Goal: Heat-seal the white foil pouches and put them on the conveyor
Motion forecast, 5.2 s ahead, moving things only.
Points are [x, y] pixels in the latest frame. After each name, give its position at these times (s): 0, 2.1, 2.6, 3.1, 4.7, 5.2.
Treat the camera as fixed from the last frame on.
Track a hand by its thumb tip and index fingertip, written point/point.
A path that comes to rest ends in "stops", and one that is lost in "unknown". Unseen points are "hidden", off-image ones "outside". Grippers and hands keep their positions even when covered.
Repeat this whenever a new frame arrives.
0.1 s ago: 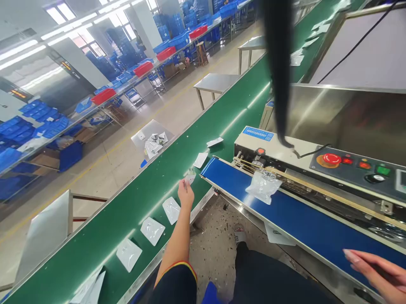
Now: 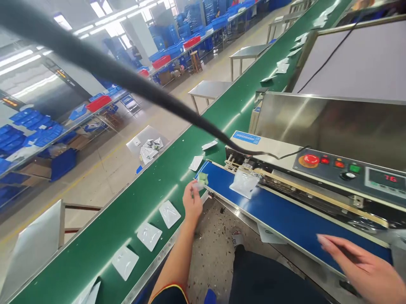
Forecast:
white foil pouch: [200, 182] [201, 191] [201, 191] [201, 191] hidden hidden
white foil pouch: [169, 214] [178, 208] [185, 201] [188, 194] outside [355, 233]
white foil pouch: [149, 236] [170, 210] [182, 205] [186, 198] outside [401, 282]
left hand: [196, 186]/[198, 183] [169, 205]/[169, 206] [177, 200]/[176, 200] [184, 194]/[184, 195] outside/[396, 264] [347, 213]/[338, 220]

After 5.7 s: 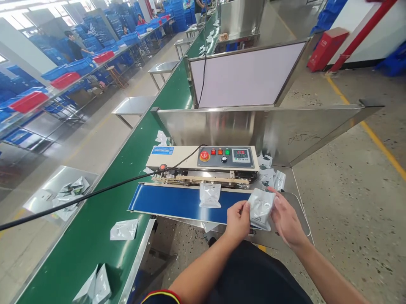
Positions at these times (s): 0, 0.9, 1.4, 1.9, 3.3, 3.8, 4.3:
white foil pouch: [261, 209] [252, 200] [223, 197] [223, 197] hidden hidden hidden
white foil pouch: [124, 230] [124, 230] [115, 219] [101, 219] [80, 260] [232, 221] [253, 206]
bunch of white foil pouches: [94, 285] [94, 285] [94, 285] [94, 285] [160, 251] [311, 173] [294, 171]
left hand: [250, 203]/[256, 209] [243, 187]/[241, 200] [127, 217]/[129, 216] [122, 211]/[125, 210] [103, 243]/[113, 235] [210, 218]/[206, 215] [232, 209]/[226, 210]

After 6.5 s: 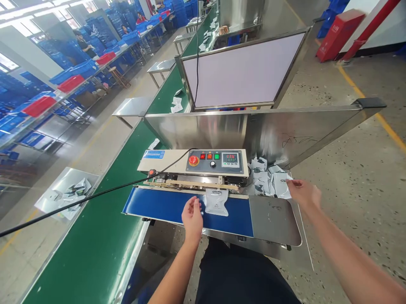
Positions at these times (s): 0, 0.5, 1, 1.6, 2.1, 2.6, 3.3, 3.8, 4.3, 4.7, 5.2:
white foil pouch: [282, 187] [281, 185] [264, 214] [222, 204] [191, 198] [191, 198] [191, 198] hidden hidden hidden hidden
white foil pouch: hidden hidden [285, 179] [283, 181] [281, 184] [254, 215] [234, 207] [197, 205] [173, 196] stops
white foil pouch: hidden hidden hidden hidden hidden [274, 187] [274, 187] [282, 184] [291, 181] [260, 212] [248, 204]
left hand: [200, 197]/[198, 196] [262, 202]/[259, 194] [252, 201]/[255, 208] [210, 197]/[207, 196] [238, 208]/[237, 202] [245, 206]/[252, 215] [227, 194]/[226, 208] [190, 209]/[195, 209] [231, 209]/[234, 207] [254, 205]/[258, 214] [238, 193]/[240, 202]
right hand: [284, 179]/[287, 185] [286, 192]/[287, 196] [270, 210]/[270, 217] unknown

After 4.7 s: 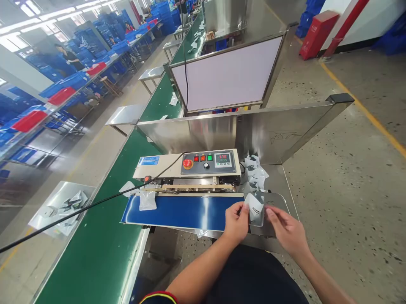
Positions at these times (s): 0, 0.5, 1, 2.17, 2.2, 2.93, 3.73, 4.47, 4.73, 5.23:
white foil pouch: [254, 209] [243, 202] [209, 200] [143, 200] [143, 200] hidden hidden hidden hidden hidden
white foil pouch: hidden hidden [252, 180] [233, 201] [231, 201] [185, 201] [185, 201] hidden hidden hidden
white foil pouch: hidden hidden hidden hidden hidden [239, 192] [230, 203] [174, 202] stops
white foil pouch: hidden hidden hidden hidden hidden hidden hidden [268, 178] [267, 200] [251, 206]
left hand: [248, 203]/[253, 211] [233, 192]/[236, 201] [204, 202]/[207, 202] [228, 192]/[230, 198] [225, 192]/[227, 198] [250, 203]/[249, 194] [227, 192]/[226, 203] [248, 203]/[247, 196] [258, 198]/[258, 196] [247, 196]/[249, 200]
right hand: [267, 210]/[265, 206] [250, 195]/[252, 201] [254, 186]/[259, 189] [245, 193]/[247, 201] [245, 191]/[247, 200] [258, 198]/[266, 206] [241, 195]/[246, 204] [266, 184]/[272, 187] [266, 202]/[270, 208] [261, 212]/[257, 214]

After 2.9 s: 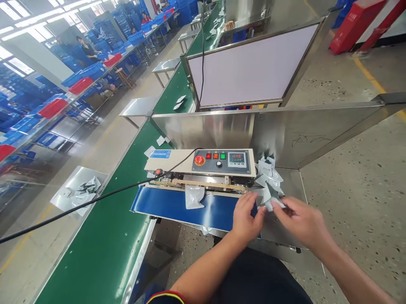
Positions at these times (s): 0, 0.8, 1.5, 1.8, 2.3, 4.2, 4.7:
white foil pouch: [269, 198] [247, 206] [192, 200] [192, 200] [192, 200] hidden hidden
white foil pouch: hidden hidden [282, 183] [283, 206] [266, 210] [135, 191] [135, 191]
white foil pouch: hidden hidden hidden hidden hidden [111, 257] [123, 245]
left hand: [264, 207]/[263, 198] [237, 193]/[236, 204] [261, 207]/[260, 199] [273, 203]/[272, 201] [261, 199]/[262, 203] [172, 216]/[176, 213] [123, 235]/[124, 238]
right hand: [274, 203]/[281, 212] [253, 198]/[257, 207] [283, 189]/[290, 193] [285, 209]/[287, 215] [276, 218]/[271, 220] unknown

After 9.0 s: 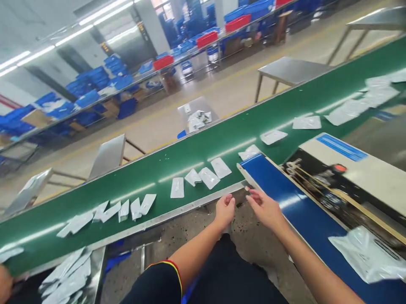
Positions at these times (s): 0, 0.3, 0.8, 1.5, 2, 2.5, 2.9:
white foil pouch: [221, 167] [220, 168] [216, 177] [212, 164] [187, 188] [185, 182] [187, 188]
white foil pouch: [209, 177] [209, 177] [209, 178] [205, 167] [180, 187] [181, 183] [182, 189]
white foil pouch: [193, 177] [193, 177] [193, 177] [199, 173] [180, 186] [181, 183] [181, 189]
white foil pouch: [148, 203] [148, 203] [148, 203] [148, 203] [148, 203] [159, 197] [165, 194]
white foil pouch: [136, 209] [136, 209] [136, 209] [136, 209] [136, 209] [136, 209] [145, 200]
left hand: [235, 197]/[233, 196] [202, 197]/[203, 194] [188, 196]/[184, 189] [186, 185]/[189, 184] [181, 185]/[185, 186] [168, 209]/[168, 213] [169, 207]/[170, 209]
right hand: [248, 196]/[249, 191] [215, 165]/[223, 161] [214, 176]/[220, 173] [215, 177]/[217, 181] [183, 187]/[188, 187] [184, 199]/[182, 198] [185, 202]/[185, 203]

